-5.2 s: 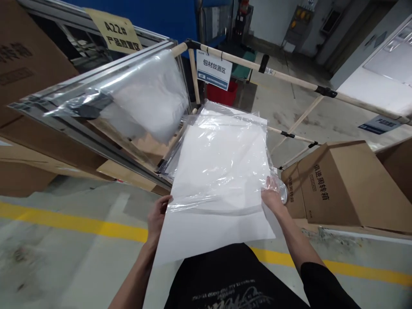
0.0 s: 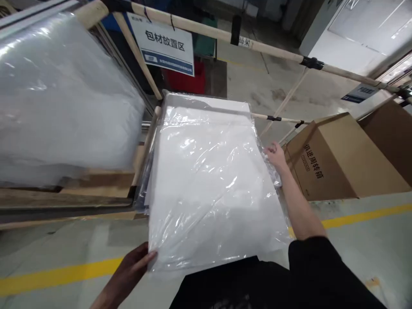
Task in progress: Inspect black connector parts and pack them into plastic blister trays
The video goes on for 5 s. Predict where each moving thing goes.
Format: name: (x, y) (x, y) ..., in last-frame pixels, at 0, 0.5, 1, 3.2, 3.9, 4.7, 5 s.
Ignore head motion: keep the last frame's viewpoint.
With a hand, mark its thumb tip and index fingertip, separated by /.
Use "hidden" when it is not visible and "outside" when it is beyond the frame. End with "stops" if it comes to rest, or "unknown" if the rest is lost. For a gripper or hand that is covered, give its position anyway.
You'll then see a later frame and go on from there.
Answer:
white paper sheet: (211, 193) (201, 194) (214, 184) hidden hidden hidden (235, 163)
clear plastic bag: (211, 196) (201, 196) (215, 186) hidden hidden hidden (235, 164)
clear plastic bag: hidden hidden hidden (257, 172) (260, 171) (265, 196) (282, 212)
left hand: (157, 248)/(157, 246) (156, 263)/(157, 261) (150, 267)/(148, 265) unknown

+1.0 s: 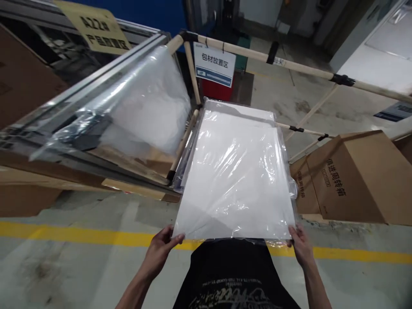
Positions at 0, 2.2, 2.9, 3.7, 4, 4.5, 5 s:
white paper sheet: (237, 179) hidden hidden hidden (225, 153) stops
clear plastic bag: (237, 180) hidden hidden hidden (224, 155) stops
clear plastic bag: hidden (271, 180) (275, 179) (278, 204) (296, 220) (365, 285) outside
right hand: (289, 224)/(289, 228) (272, 190)/(270, 191) (282, 180)/(280, 180) (294, 208)/(287, 211) (318, 223)/(317, 225) outside outside

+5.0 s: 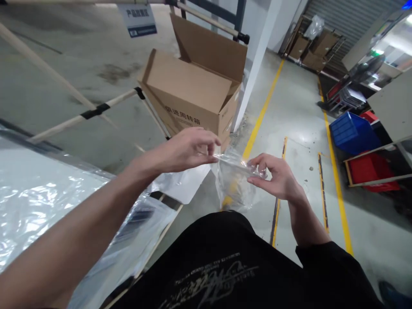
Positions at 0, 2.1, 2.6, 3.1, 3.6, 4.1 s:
clear plastic bag: (235, 179) hidden hidden outside outside outside
right hand: (246, 179)/(260, 178) (193, 189)/(180, 201) (12, 95)/(19, 132) (6, 233)/(68, 218) (51, 221)/(75, 233) (105, 243)/(123, 225)

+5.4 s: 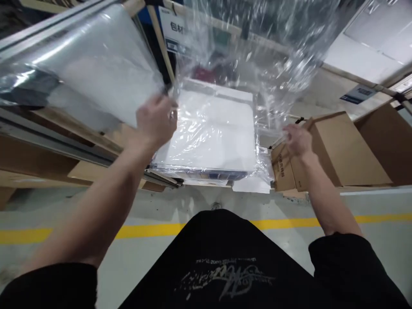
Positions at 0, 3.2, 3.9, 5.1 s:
clear plastic bag: (248, 60) (213, 135) stops
white paper sheet: (256, 173) (293, 221) (337, 254) (314, 195)
left hand: (179, 116)/(182, 115) (262, 208)/(264, 220) (307, 222)/(309, 232) unknown
right hand: (292, 134)/(284, 128) (302, 257)/(294, 258) outside/(333, 293) (320, 245)/(321, 237)

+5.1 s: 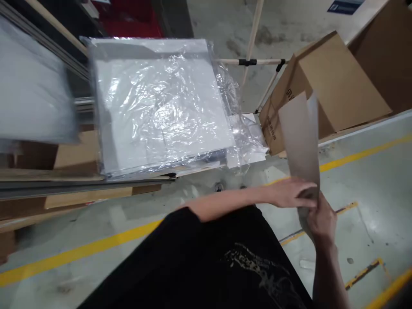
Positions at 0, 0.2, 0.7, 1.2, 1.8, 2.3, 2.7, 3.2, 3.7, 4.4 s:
clear plastic bag: (174, 116) (176, 111) (174, 113) (175, 108) (173, 112) (181, 112) (187, 107) (205, 126) (221, 109) (194, 112)
white paper sheet: (301, 154) (281, 178) (268, 171) (271, 158) (228, 183) (224, 165) (231, 156) (216, 149) (233, 158) (206, 159)
right hand: (314, 202)/(315, 193) (294, 208)/(292, 205) (280, 195)/(281, 190) (287, 203)/(287, 195) (280, 222)/(273, 210) (275, 208)/(268, 193) (279, 203)/(272, 186) (263, 182)/(257, 167) (249, 169)/(247, 167) (219, 164)/(220, 166)

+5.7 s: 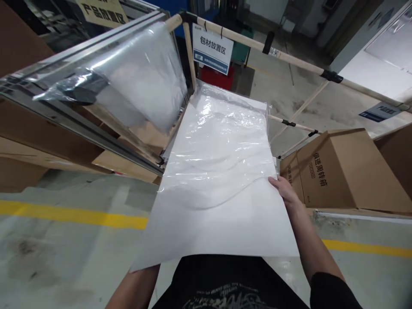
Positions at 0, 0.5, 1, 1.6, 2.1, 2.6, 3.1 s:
clear plastic bag: (222, 150) (228, 146) (227, 139) (228, 145) (226, 145) (229, 145) (227, 153)
white paper sheet: (220, 185) (225, 171) (225, 168) (224, 179) (221, 177) (224, 173) (225, 169)
right hand: (266, 174)/(266, 175) (269, 179)/(269, 182) (269, 177)/(270, 183) (270, 183)/(270, 187) (273, 186)/(280, 198) (276, 166)/(274, 173) (276, 180)/(278, 190)

